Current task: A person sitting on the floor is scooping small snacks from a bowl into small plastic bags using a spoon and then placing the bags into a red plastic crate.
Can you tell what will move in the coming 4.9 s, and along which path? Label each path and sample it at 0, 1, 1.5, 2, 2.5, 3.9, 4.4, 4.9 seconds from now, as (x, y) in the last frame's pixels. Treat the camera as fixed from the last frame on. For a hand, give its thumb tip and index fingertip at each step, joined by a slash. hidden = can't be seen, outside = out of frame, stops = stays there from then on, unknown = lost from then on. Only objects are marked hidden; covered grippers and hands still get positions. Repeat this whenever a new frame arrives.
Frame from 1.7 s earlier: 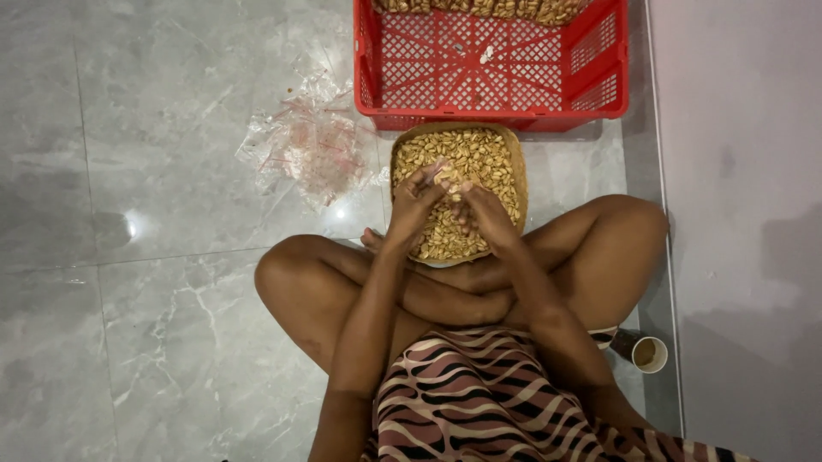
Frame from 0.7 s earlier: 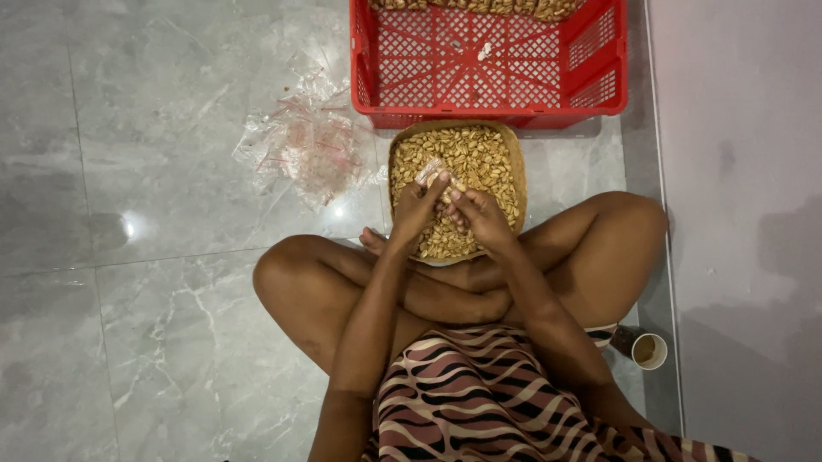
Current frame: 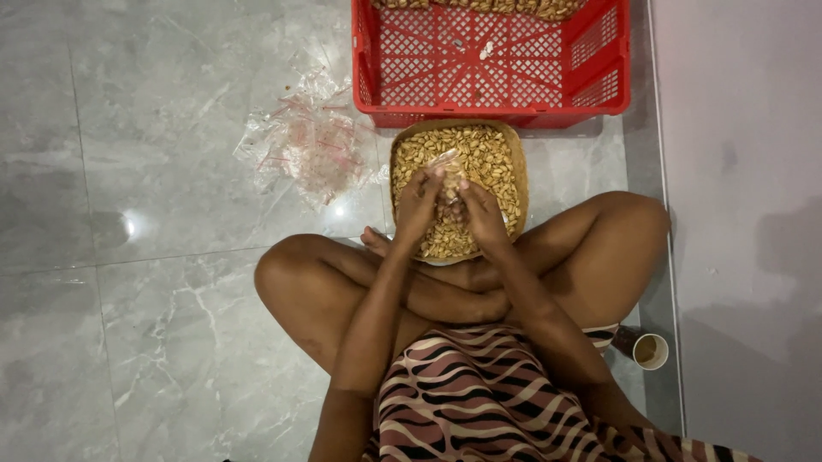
small clear plastic bag of snacks: (448, 173) (448, 170) (451, 169) (446, 171) (455, 178) (454, 184) stops
left hand: (442, 170)/(446, 174) (451, 189)/(451, 195) (449, 184)/(447, 188) (454, 187)/(442, 201) (452, 186)/(449, 182) (456, 187)/(444, 168) (454, 181)/(452, 181) (444, 183)/(446, 171)
right hand: (463, 181)/(450, 189) (463, 181)/(451, 179) (464, 183)/(460, 183) (461, 188)/(457, 186) (467, 180)/(463, 176) (459, 181)/(463, 166) (463, 185)/(468, 183) (477, 183)/(476, 170)

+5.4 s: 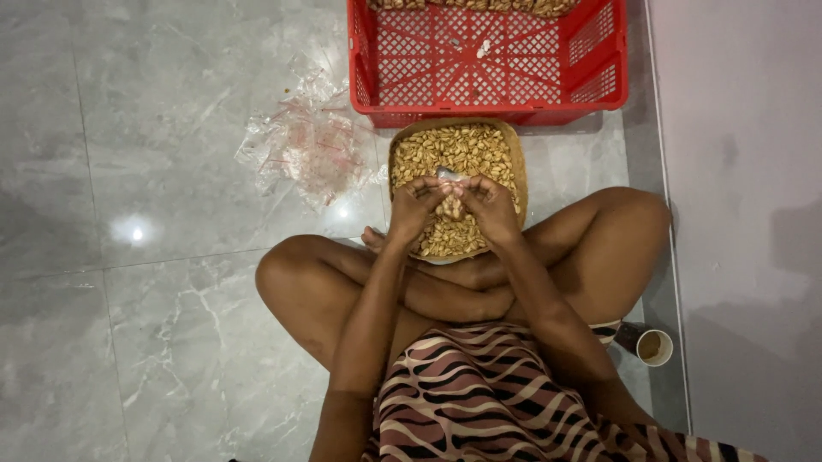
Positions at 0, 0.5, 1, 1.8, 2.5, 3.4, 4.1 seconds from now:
left hand: (452, 186)/(447, 181) (427, 173)/(450, 190) (444, 186)/(440, 168) (441, 176)/(437, 184) (456, 190)/(446, 182) (448, 181)/(441, 172) (441, 187)/(440, 185)
right hand: (453, 188)/(456, 186) (453, 196)/(458, 187) (466, 186)/(474, 164) (459, 189)/(465, 182) (453, 190)/(455, 184) (463, 183)/(468, 163) (469, 187)/(474, 176)

